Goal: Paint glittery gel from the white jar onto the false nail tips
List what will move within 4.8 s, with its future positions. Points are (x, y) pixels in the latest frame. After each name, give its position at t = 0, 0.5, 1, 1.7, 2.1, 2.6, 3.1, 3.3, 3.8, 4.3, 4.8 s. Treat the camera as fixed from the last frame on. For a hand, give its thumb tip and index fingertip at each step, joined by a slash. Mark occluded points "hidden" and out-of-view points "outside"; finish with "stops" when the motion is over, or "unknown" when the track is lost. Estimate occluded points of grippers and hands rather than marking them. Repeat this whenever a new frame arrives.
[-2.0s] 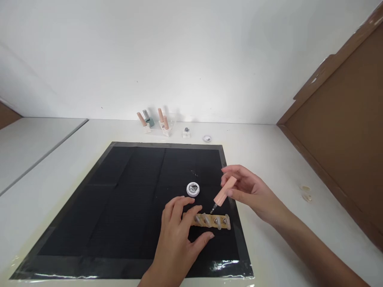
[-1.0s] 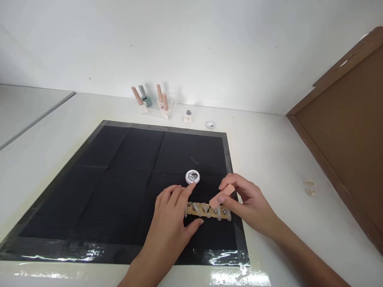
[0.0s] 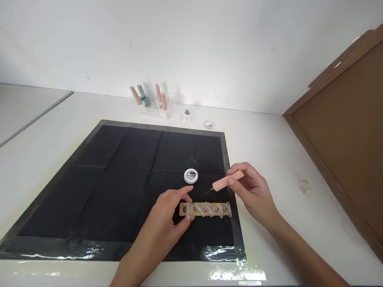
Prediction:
wooden stand with false nail tips: (205, 210) (216, 213) (167, 178) (165, 176) (168, 181) (178, 197) (183, 204) (185, 203) (185, 204) (184, 205) (185, 208)
peach-handled nail polish brush: (227, 181) (253, 171) (223, 177) (201, 176) (212, 172) (229, 165) (223, 187) (219, 191) (221, 187) (222, 186) (224, 182)
small white jar of glitter gel: (191, 176) (191, 176) (191, 176) (188, 176) (196, 174) (201, 170) stops
left hand: (186, 212)/(194, 189) (224, 221)/(216, 206) (164, 170)/(171, 166) (157, 166)/(166, 162) (162, 173)/(170, 166) (172, 183)/(181, 178) (179, 192)/(188, 187) (181, 193)/(189, 188) (180, 195)/(188, 190) (181, 196)/(188, 191) (181, 198)/(189, 194)
right hand: (228, 176)/(228, 176) (260, 161)/(252, 163) (228, 176)/(226, 175) (202, 178)/(202, 183) (212, 170)/(214, 174) (236, 160)/(225, 160) (224, 185)/(219, 184) (217, 190)/(214, 186) (220, 187)/(217, 186) (221, 187)/(217, 186) (224, 179)/(218, 175)

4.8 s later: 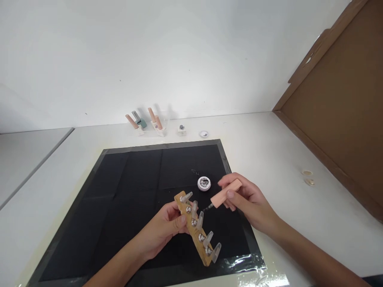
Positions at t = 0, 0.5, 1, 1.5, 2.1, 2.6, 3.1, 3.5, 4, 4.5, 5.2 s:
peach-handled nail polish brush: (225, 195) (219, 203) (219, 206) (218, 205) (221, 201) (220, 204) (220, 205) (219, 199) (224, 187) (219, 181) (228, 179)
left hand: (189, 216)/(196, 211) (189, 217)/(196, 210) (189, 221)/(196, 212) (190, 221)/(196, 213) (191, 223)/(197, 213) (190, 224)/(196, 213) (190, 225)/(195, 214) (191, 225)/(195, 215) (190, 223)/(196, 213) (188, 215)/(195, 208) (188, 214)/(195, 207)
right hand: (224, 191)/(219, 189) (217, 201)/(216, 200) (218, 202)/(218, 204) (216, 201)/(217, 204) (216, 197)/(219, 202) (215, 200)/(219, 205) (215, 198)/(218, 206) (215, 195)/(218, 204) (221, 183)/(221, 190) (217, 181)/(214, 183) (227, 176)/(225, 180)

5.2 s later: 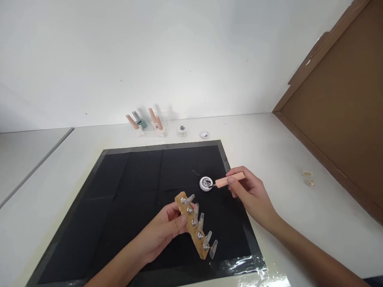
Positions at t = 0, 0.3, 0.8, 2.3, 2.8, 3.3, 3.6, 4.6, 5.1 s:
peach-handled nail polish brush: (229, 180) (223, 203) (223, 202) (222, 202) (221, 200) (225, 201) (225, 203) (221, 213) (221, 215)
left hand: (189, 216)/(196, 208) (188, 215)/(195, 207) (189, 218)/(196, 209) (191, 223)/(196, 213) (189, 217)/(195, 209) (189, 213)/(196, 206) (189, 214)/(196, 207) (189, 206)/(198, 206) (189, 205)/(198, 205)
right hand: (228, 178)/(226, 181) (221, 197)/(221, 201) (220, 200)/(220, 202) (217, 197)/(217, 204) (221, 198)/(219, 199) (224, 198)/(223, 202) (223, 203)/(224, 207) (223, 218)/(218, 216) (224, 219)/(218, 218)

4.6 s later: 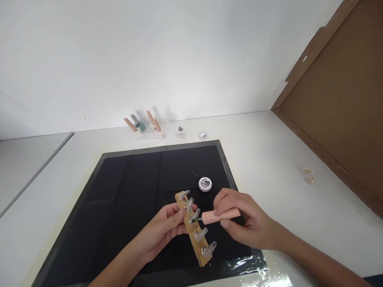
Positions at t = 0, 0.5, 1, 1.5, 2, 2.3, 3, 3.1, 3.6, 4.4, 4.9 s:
peach-handled nail polish brush: (219, 215) (219, 218) (223, 208) (222, 204) (221, 204) (219, 215) (223, 202) (224, 205) (222, 208) (218, 210) (218, 210)
left hand: (187, 209)/(197, 208) (187, 208)/(197, 208) (186, 208)/(195, 209) (186, 210)/(195, 210) (186, 210)/(195, 210) (186, 209)/(196, 208) (186, 218)/(194, 210) (186, 218)/(194, 210) stops
right hand: (222, 220)/(216, 219) (223, 221)/(216, 221) (225, 212)/(220, 215) (225, 206)/(221, 209) (223, 207)/(219, 209) (221, 217)/(216, 218) (223, 203)/(221, 205) (224, 206)/(222, 208) (222, 209)/(221, 213) (217, 211)/(215, 215) (217, 210)/(215, 213)

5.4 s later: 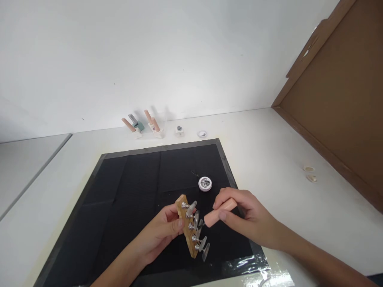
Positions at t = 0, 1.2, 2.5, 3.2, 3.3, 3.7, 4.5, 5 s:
wooden stand with false nail tips: (190, 226) (190, 227) (189, 231) (188, 233) (188, 233) (187, 233) (185, 234) (188, 231)
peach-handled nail polish brush: (219, 213) (219, 205) (221, 204) (218, 214) (218, 214) (216, 217) (219, 212) (228, 195)
left hand: (186, 220)/(193, 211) (186, 223)/(193, 212) (184, 211)/(190, 210) (184, 210)/(191, 216) (185, 210)/(192, 216) (185, 208)/(193, 217) (182, 209)/(191, 218) (180, 207)/(193, 212)
right hand: (216, 212)/(215, 215) (217, 201)/(215, 205) (224, 206)/(219, 204) (220, 219)/(213, 215) (220, 219)/(213, 217) (219, 219)/(211, 219) (223, 214)/(214, 213) (231, 194)/(225, 196)

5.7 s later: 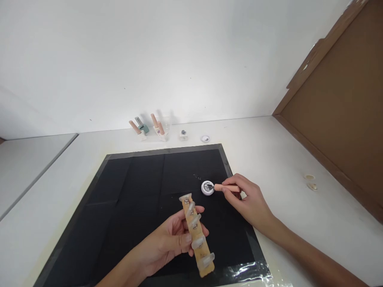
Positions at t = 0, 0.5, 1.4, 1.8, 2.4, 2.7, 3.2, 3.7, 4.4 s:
wooden stand with false nail tips: (196, 232) (195, 230) (194, 229) (193, 228) (191, 223) (190, 219) stops
peach-handled nail polish brush: (226, 188) (225, 186) (224, 187) (224, 188) (230, 191) (228, 210) (223, 214) stops
left hand: (196, 236)/(203, 210) (198, 243)/(204, 215) (198, 242)/(200, 215) (197, 239)/(200, 214) (195, 231)/(199, 212) (194, 223)/(196, 211) stops
right hand: (224, 187)/(223, 190) (225, 184)/(224, 187) (223, 185)/(221, 188) (223, 187)/(223, 191) (229, 184)/(226, 190) (227, 203)/(224, 208) (221, 211)/(221, 214) (223, 206)/(223, 211) (221, 210)/(222, 214)

